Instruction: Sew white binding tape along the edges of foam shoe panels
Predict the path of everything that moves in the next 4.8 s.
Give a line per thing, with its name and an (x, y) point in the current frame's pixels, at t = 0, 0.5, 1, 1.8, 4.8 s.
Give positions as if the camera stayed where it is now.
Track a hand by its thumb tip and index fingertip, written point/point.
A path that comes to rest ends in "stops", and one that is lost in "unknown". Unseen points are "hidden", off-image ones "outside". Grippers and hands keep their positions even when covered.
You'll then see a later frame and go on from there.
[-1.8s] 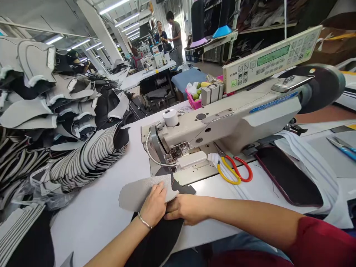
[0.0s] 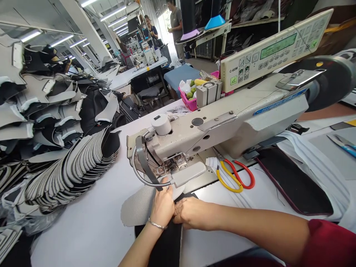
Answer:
grey and black foam shoe panel: (157, 224) (157, 222) (160, 222) (160, 224) (133, 159)
left hand: (168, 198)/(173, 184) (169, 196)/(175, 183) (165, 185)/(168, 182) (169, 191)/(174, 189) unknown
right hand: (181, 223)/(184, 225) (182, 223)/(185, 224) (179, 217)/(180, 218) (178, 214)/(175, 214) (138, 195)/(136, 187)

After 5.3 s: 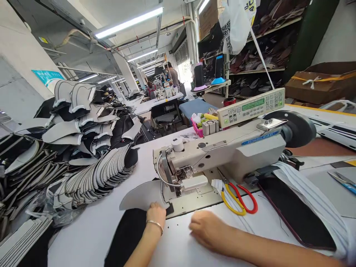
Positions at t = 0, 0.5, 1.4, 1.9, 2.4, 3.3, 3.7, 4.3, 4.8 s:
grey and black foam shoe panel: (135, 219) (138, 229) (132, 224) (136, 215) (149, 219) (148, 220) (149, 222) (156, 218) (160, 215)
white binding tape: (236, 211) (224, 219) (198, 237) (193, 234) (192, 234) (190, 233) (190, 233) (194, 229) (193, 219)
left hand: (162, 206)/(163, 208) (211, 223)/(222, 235) (171, 216)/(166, 205) (159, 208)/(165, 201) (170, 214)/(177, 204) (170, 214)/(176, 205) (174, 212)/(178, 216) (180, 205)/(187, 207) (182, 203)/(187, 201)

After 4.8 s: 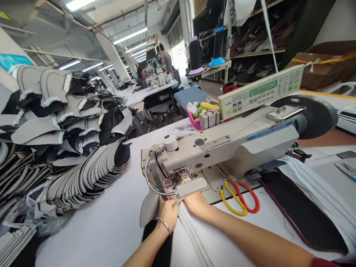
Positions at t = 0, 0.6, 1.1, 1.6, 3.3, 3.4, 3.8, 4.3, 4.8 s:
grey and black foam shoe panel: (152, 222) (144, 229) (148, 237) (147, 238) (146, 229) (146, 229) (147, 233) (142, 229) (146, 224)
white binding tape: (190, 228) (201, 228) (182, 253) (176, 259) (221, 202) stops
red and yellow scissors: (236, 193) (236, 193) (236, 193) (239, 199) (229, 200) (231, 197) (239, 191) stops
left hand: (177, 204)/(183, 200) (176, 219)/(183, 217) (178, 209)/(178, 211) (176, 212)/(178, 213) (200, 204)/(199, 207) (199, 210)/(198, 216) (177, 215)/(182, 206) (167, 203)/(169, 200) (173, 206)/(174, 208)
right hand: (182, 198)/(178, 197) (192, 211)/(189, 208) (225, 215)/(222, 214) (240, 207)/(229, 188) (232, 207)/(217, 192) (234, 203)/(220, 190) (179, 202)/(173, 200) (181, 204)/(182, 204) (180, 206)/(180, 206)

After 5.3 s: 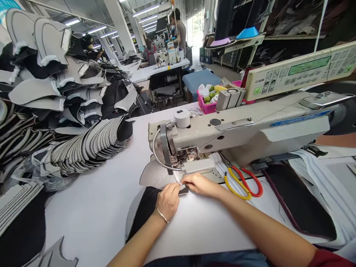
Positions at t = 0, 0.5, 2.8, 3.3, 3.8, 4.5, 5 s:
grey foam shoe panel: hidden hidden outside outside outside outside (73, 248)
black foam shoe panel: hidden hidden hidden hidden hidden (58, 232) (145, 237)
left hand: (176, 193)/(183, 189) (175, 184)/(182, 185) unknown

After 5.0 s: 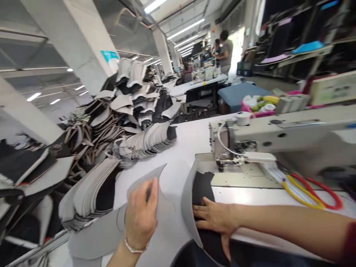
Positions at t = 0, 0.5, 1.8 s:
grey foam shoe panel: (143, 206) (180, 182) (194, 182)
black foam shoe panel: (205, 211) (208, 216) (219, 215)
right hand: (224, 263)/(199, 232) (218, 253)/(207, 237) (231, 203)/(231, 201)

